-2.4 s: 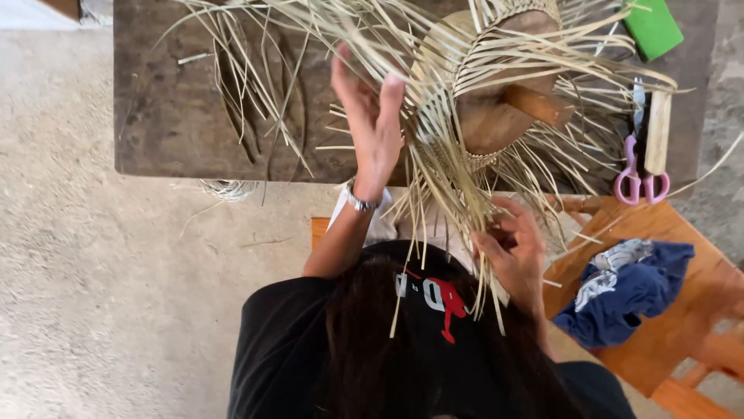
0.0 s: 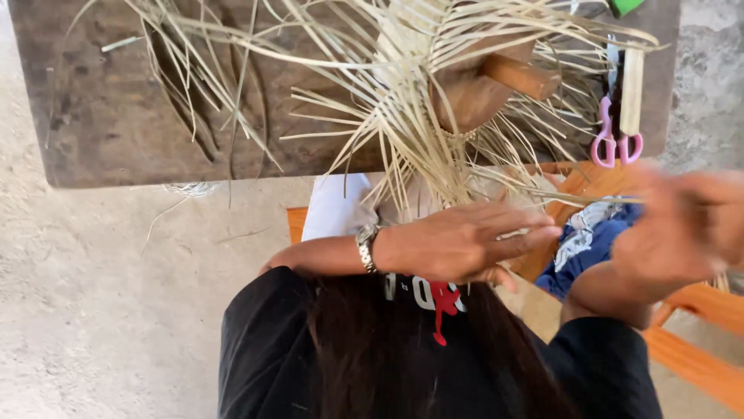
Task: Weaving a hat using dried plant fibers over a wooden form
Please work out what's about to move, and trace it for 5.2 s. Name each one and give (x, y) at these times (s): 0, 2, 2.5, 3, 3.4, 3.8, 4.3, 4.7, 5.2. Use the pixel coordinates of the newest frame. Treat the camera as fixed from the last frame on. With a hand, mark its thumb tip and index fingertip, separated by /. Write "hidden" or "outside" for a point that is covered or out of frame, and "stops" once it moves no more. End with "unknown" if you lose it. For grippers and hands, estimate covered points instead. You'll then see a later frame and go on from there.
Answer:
thin dried fiber strip: hidden (263, 109) (245, 110) (226, 110) (234, 93) (91, 116) stops
long pale dried fiber strip: (587, 200) hidden hidden hidden hidden hidden hidden (457, 77) (387, 117)
left hand: (514, 280)/(545, 226) (200, 178)/(198, 186) (132, 145)/(134, 146) (186, 182)/(209, 163) (224, 194)/(235, 192) (192, 251)/(216, 242) (353, 220)/(362, 205) (309, 190)/(329, 192) (346, 149)/(354, 144)

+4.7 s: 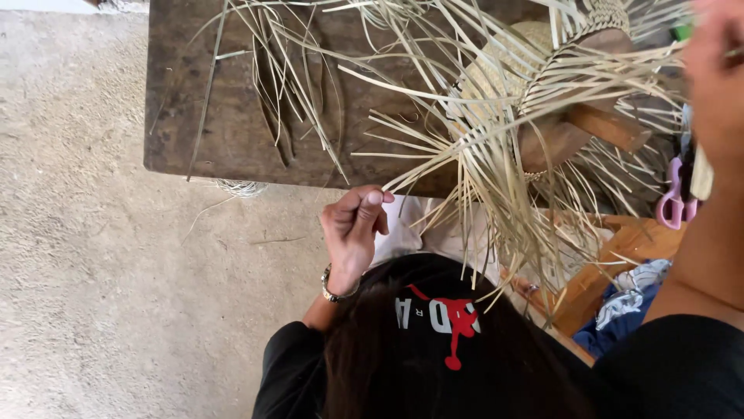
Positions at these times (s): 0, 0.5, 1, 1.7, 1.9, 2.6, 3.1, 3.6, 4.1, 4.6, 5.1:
long pale dried fiber strip: (535, 114) (465, 141) (480, 123) (476, 125) (473, 126) (529, 82) (513, 101) (511, 102) (511, 105) (511, 105) (517, 105)
left hand: (382, 196)/(398, 202) (421, 165)/(428, 161) (376, 173)/(380, 173) (456, 144)/(454, 133) (464, 139)/(464, 138) (465, 131)/(465, 133) (465, 139)/(458, 160) (464, 140)/(464, 153) (462, 140)/(456, 163) stops
right hand: (712, 34)/(684, 64) (481, 126)/(471, 137) (493, 107)/(499, 112) (483, 117)/(489, 121) (486, 110)/(498, 136) (739, 79)/outside (503, 126)/(505, 130) (483, 145)/(490, 138) (496, 159)/(506, 136) (501, 131)/(502, 129) (504, 137)/(510, 125)

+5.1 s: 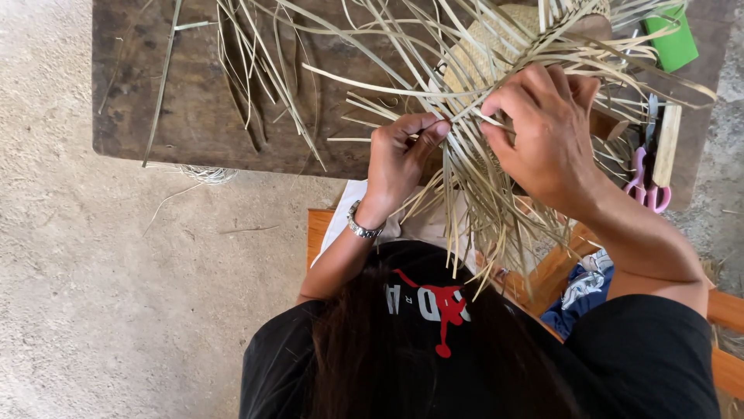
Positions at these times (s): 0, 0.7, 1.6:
right hand: (487, 121)/(493, 108) (480, 143)/(489, 115) (487, 121)/(486, 111)

